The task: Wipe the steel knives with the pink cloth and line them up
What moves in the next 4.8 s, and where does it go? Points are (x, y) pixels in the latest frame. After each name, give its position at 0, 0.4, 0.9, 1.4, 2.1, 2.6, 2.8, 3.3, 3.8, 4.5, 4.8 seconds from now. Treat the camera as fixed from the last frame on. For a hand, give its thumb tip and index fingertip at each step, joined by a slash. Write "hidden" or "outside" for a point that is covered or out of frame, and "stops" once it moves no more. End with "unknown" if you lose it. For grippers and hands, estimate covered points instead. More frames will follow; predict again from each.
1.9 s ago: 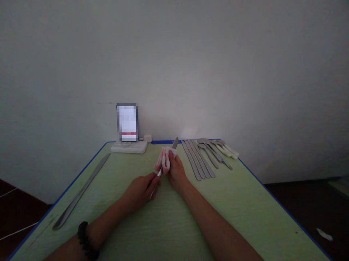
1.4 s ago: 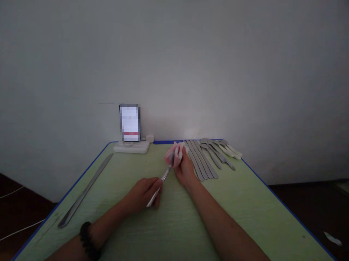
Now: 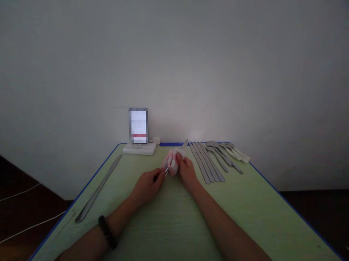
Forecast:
pink cloth: (173, 162) (173, 160) (171, 160) (172, 161) (175, 160) (181, 159) (183, 158) (176, 159) stops
left hand: (163, 171)/(162, 179) (152, 154)/(150, 144) (149, 147)/(148, 136) (150, 148)/(150, 136) (167, 178)/(166, 173) (168, 180)/(165, 189) (168, 180)/(165, 190) (166, 173)/(162, 190) (171, 181)/(168, 187) stops

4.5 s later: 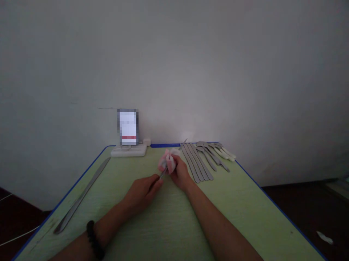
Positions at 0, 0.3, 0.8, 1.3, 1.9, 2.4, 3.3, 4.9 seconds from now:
pink cloth: (168, 161) (167, 161) (160, 166) (164, 163) (165, 162) (163, 165) hidden hidden
left hand: (161, 179)/(161, 185) (159, 179)/(159, 185) (157, 178)/(155, 179) (159, 176)/(161, 177) (161, 184)/(158, 191) (160, 183)/(155, 191) (160, 188)/(162, 187) (159, 180)/(159, 187)
right hand: (171, 154)/(169, 158) (168, 155)/(167, 159) (159, 160)/(158, 164) (166, 160)/(166, 162) (167, 154)/(165, 160) (161, 158)/(161, 163) unknown

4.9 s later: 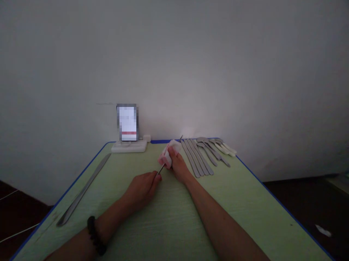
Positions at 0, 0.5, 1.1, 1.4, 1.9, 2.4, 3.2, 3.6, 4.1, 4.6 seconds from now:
steel table knife: (166, 162) (163, 158) (163, 158) (165, 159) (165, 157) (172, 157) (168, 149) (169, 147) (167, 151) (163, 153)
pink cloth: hidden (162, 159) (160, 160) (166, 153) (165, 152) (174, 148) (160, 159) (160, 159) (162, 156) (159, 158)

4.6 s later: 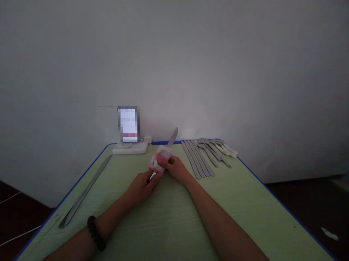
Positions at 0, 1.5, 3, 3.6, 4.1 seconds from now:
steel table knife: (164, 154) (168, 156) (164, 160) (166, 154) (170, 162)
pink cloth: (160, 159) (162, 158) (163, 158) (163, 159) (183, 149)
left hand: (161, 173)/(155, 183) (158, 171)/(159, 176) (157, 171)/(156, 181) (157, 170)/(149, 188) (160, 177)/(145, 188)
right hand: (159, 159)/(160, 165) (167, 155)/(165, 159) (166, 151)/(164, 160) (165, 152)/(164, 162) (187, 143)/(181, 146)

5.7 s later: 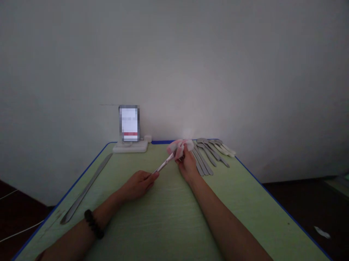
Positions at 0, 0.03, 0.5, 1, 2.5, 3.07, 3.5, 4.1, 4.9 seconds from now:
steel table knife: (170, 159) (170, 158) (166, 160) (165, 161) (162, 158) (165, 161) (171, 161) (167, 157) (166, 158)
pink cloth: (179, 149) (182, 149) (175, 151) (171, 153) (172, 152) (171, 154) (182, 150) (180, 149) (166, 157)
left hand: (159, 172)/(147, 186) (159, 172)/(147, 186) (159, 173)/(146, 186) (159, 172)/(147, 186) (156, 169)/(152, 180) (158, 173)/(151, 185) (160, 176)/(146, 189) (154, 164)/(151, 176) (156, 167)/(155, 175)
right hand: (185, 143)/(181, 145) (186, 143)/(183, 145) (182, 148)/(181, 148) (177, 147)/(171, 155) (182, 149)/(178, 147) (175, 148)/(171, 149) (188, 143)/(183, 143) (189, 142)/(182, 140) (173, 150)/(167, 157)

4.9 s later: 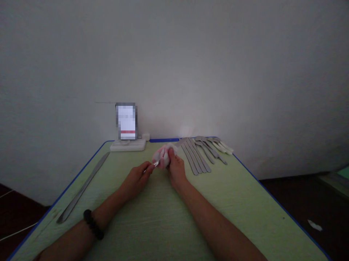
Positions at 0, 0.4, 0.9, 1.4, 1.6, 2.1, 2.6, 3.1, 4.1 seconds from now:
steel table knife: (164, 157) (169, 160) (164, 157) (168, 153) (169, 150) (142, 153) (130, 152) (142, 158) (152, 168)
pink cloth: (164, 155) (186, 147) (162, 157) (161, 159) (160, 159) (153, 168) (160, 166) (153, 165) (163, 153)
left hand: (154, 165)/(153, 173) (154, 168)/(150, 177) (154, 165)/(153, 173) (155, 166)/(153, 178) (152, 162)/(147, 178) (147, 156)/(149, 158) (137, 150)/(140, 156) (144, 154)/(146, 162) (156, 164)/(154, 176)
right hand: (171, 148)/(165, 155) (193, 141)/(189, 142) (168, 150)/(163, 159) (166, 151)/(162, 161) (164, 152)/(160, 161) (152, 168)/(151, 169) (159, 166)/(158, 169) (160, 158)/(158, 160) (173, 147)/(169, 151)

